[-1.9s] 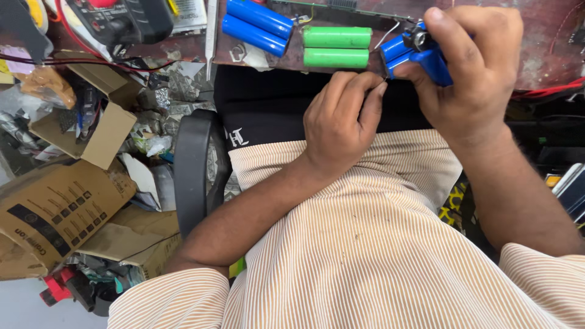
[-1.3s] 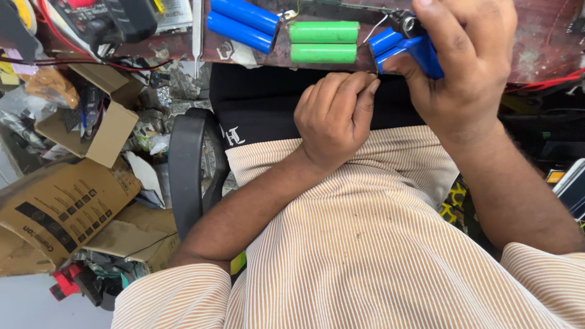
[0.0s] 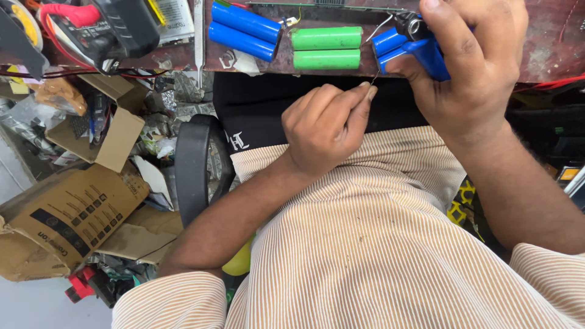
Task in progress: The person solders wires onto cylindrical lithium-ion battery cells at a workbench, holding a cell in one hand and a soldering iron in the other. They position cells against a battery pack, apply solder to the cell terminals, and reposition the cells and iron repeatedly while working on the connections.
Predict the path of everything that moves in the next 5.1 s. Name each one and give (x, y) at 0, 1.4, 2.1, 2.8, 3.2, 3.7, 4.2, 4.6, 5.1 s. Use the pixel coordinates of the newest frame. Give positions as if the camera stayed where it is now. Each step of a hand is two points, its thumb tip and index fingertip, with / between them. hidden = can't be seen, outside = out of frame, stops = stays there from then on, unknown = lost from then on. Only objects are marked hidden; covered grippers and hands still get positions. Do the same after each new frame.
blue-handled wire cutters: (423, 46) (448, 115) (383, 106) (382, 101) stops
left hand: (371, 90)/(366, 87) (366, 93)/(365, 80) (363, 92)/(356, 80) (359, 86)/(360, 82) (358, 87)/(360, 83) (357, 87)/(355, 83) (357, 85)/(354, 78) (358, 85)/(356, 81) (356, 85)/(356, 84)
right hand: (402, 74)/(434, 20) (411, 146)/(437, 73) (371, 111)/(373, 105) (362, 99)/(374, 104) (362, 100)/(370, 93) (358, 97)/(375, 102) (357, 98)/(362, 110) (362, 98)/(360, 73) (363, 104)/(359, 80)

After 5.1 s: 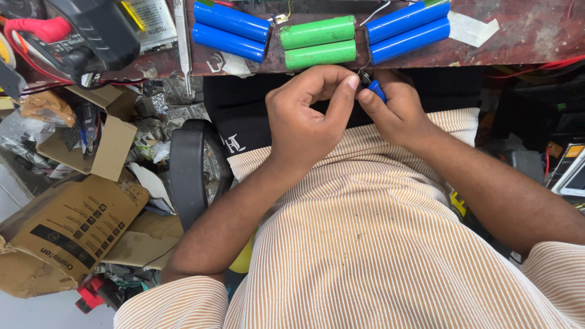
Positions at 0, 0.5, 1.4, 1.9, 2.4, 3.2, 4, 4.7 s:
blue-handled wire cutters: (375, 88) (379, 89) (380, 88) (381, 87) (358, 108) (363, 135) outside outside
pair of green battery cells: (319, 43) (319, 43) (319, 43) (319, 43) (319, 43) (319, 43) (323, 43) (310, 63)
left hand: (352, 78)/(351, 77) (352, 78)/(352, 75) (351, 81)/(349, 75) (352, 74)/(351, 67) (336, 84)/(333, 82) outside (356, 82)/(337, 12) (346, 86)/(323, 34)
right hand: (360, 95)/(353, 70) (358, 91)/(376, 100) (362, 89)/(379, 95) (363, 88)/(378, 74) (352, 121)/(350, 99) (352, 149)/(342, 120) (379, 70)/(389, 31) (365, 66)/(373, 51)

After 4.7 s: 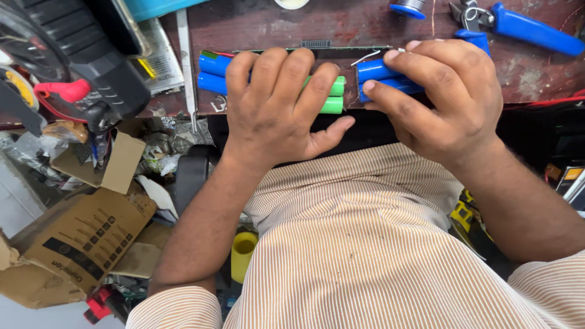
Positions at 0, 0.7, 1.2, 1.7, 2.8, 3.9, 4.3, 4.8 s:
pair of green battery cells: (309, 94) (301, 92) (304, 95) (308, 94) (305, 93) (304, 96) (304, 96) (316, 105)
left hand: (344, 115)/(321, 68) (344, 105)/(321, 64) (336, 111)/(323, 63) (337, 111)/(336, 75) (330, 106)/(341, 96) (332, 109)/(331, 107) (323, 110)/(339, 91) (339, 121)/(306, 106)
right hand: (361, 99)/(368, 86) (361, 106)/(367, 89) (365, 107)/(372, 94) (365, 110)/(371, 97) (361, 110)/(369, 92) (361, 113)/(368, 98) (359, 116)/(370, 99) (365, 129)/(379, 120)

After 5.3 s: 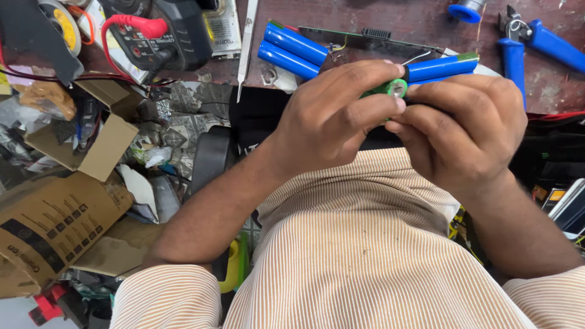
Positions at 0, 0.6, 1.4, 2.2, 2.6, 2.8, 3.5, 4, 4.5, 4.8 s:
pair of green battery cells: (386, 93) (381, 85) (378, 87) (369, 89) (380, 84) (400, 68) (433, 50) (429, 56) (414, 69) (392, 80)
round yellow flux tin: hidden hidden hidden outside outside outside outside outside (481, 59) (446, 88)
left hand: (394, 111)/(393, 96) (388, 99)/(386, 76) (389, 111)/(392, 85) (387, 106)/(383, 83) (400, 127)/(392, 86) (412, 129)/(404, 81) (414, 68)/(424, 40) (414, 89)/(413, 50) (400, 89)/(408, 58) (389, 91)/(382, 82)
right hand: (386, 117)/(403, 107) (388, 99)/(399, 97) (394, 106)/(408, 106) outside outside outside outside outside (468, 85)/(547, 13) (431, 111)/(497, 29)

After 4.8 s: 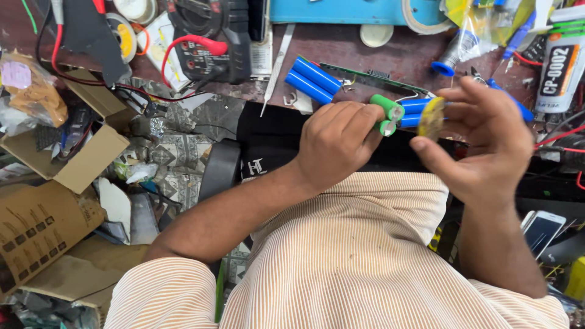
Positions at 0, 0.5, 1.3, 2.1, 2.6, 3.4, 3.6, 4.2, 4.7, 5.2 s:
pair of green battery cells: (386, 113) (383, 118) (365, 129) (388, 158) (381, 142) (351, 122) (350, 123) (356, 142) (358, 149) (362, 151)
round yellow flux tin: (431, 121) (406, 133) (411, 141) (391, 164) (393, 145) (377, 146) (377, 148) (380, 156) stops
metal scalpel: (278, 66) (278, 66) (278, 66) (286, 76) (504, 153) (490, 175) (486, 182) (472, 211) (469, 188) (471, 191)
left hand: (382, 123)/(378, 114) (383, 133)/(392, 91) (399, 124)/(394, 115) (414, 191)/(406, 133) (411, 174)/(396, 134) (348, 168)/(364, 119) (347, 172)/(367, 119) (363, 213)/(371, 140) (366, 219)/(373, 147) (369, 221)/(375, 148)
right hand: (415, 141)/(465, 83) (390, 161)/(436, 92) (389, 163)/(494, 94) (302, 120)/(286, 111) (526, 117)/(499, 99) (563, 261)/(545, 255) (483, 209)/(473, 178) (412, 194)/(448, 193) (426, 185)/(457, 179) (429, 186)/(462, 181)

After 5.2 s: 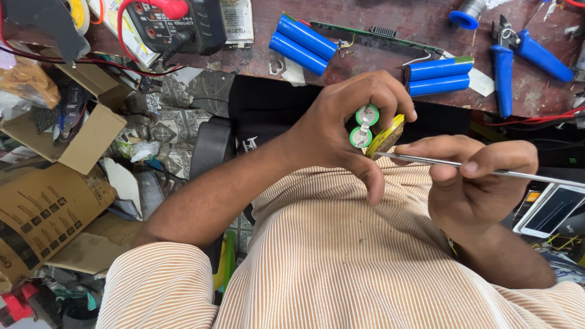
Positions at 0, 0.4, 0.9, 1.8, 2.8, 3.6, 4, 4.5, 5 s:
pair of green battery cells: (364, 126) (364, 126) (364, 124) (363, 124) (386, 141) (385, 137) (384, 133) stops
round yellow flux tin: (386, 137) (386, 136) (387, 134) (387, 132) (403, 139) (400, 120) (398, 113) (394, 109) (394, 110)
metal scalpel: (489, 171) (492, 163) (494, 157) (506, 142) (462, 210) (453, 206) (449, 204) (475, 199) (473, 193)
left hand: (371, 203)/(379, 121) (374, 203)/(379, 120) (375, 203)/(380, 118) (380, 204)/(381, 117) (413, 191)/(403, 122) (420, 150)/(400, 106) (414, 135)/(398, 103) (410, 149)/(394, 109) (410, 134)/(399, 107)
right hand: (440, 163)/(478, 156) (451, 162)/(478, 157) (452, 159)/(478, 150) (493, 146)/(490, 149) (424, 194)/(447, 203) (416, 194)/(435, 201) (416, 196)/(434, 205) (433, 179)/(482, 193) (435, 173)/(477, 185)

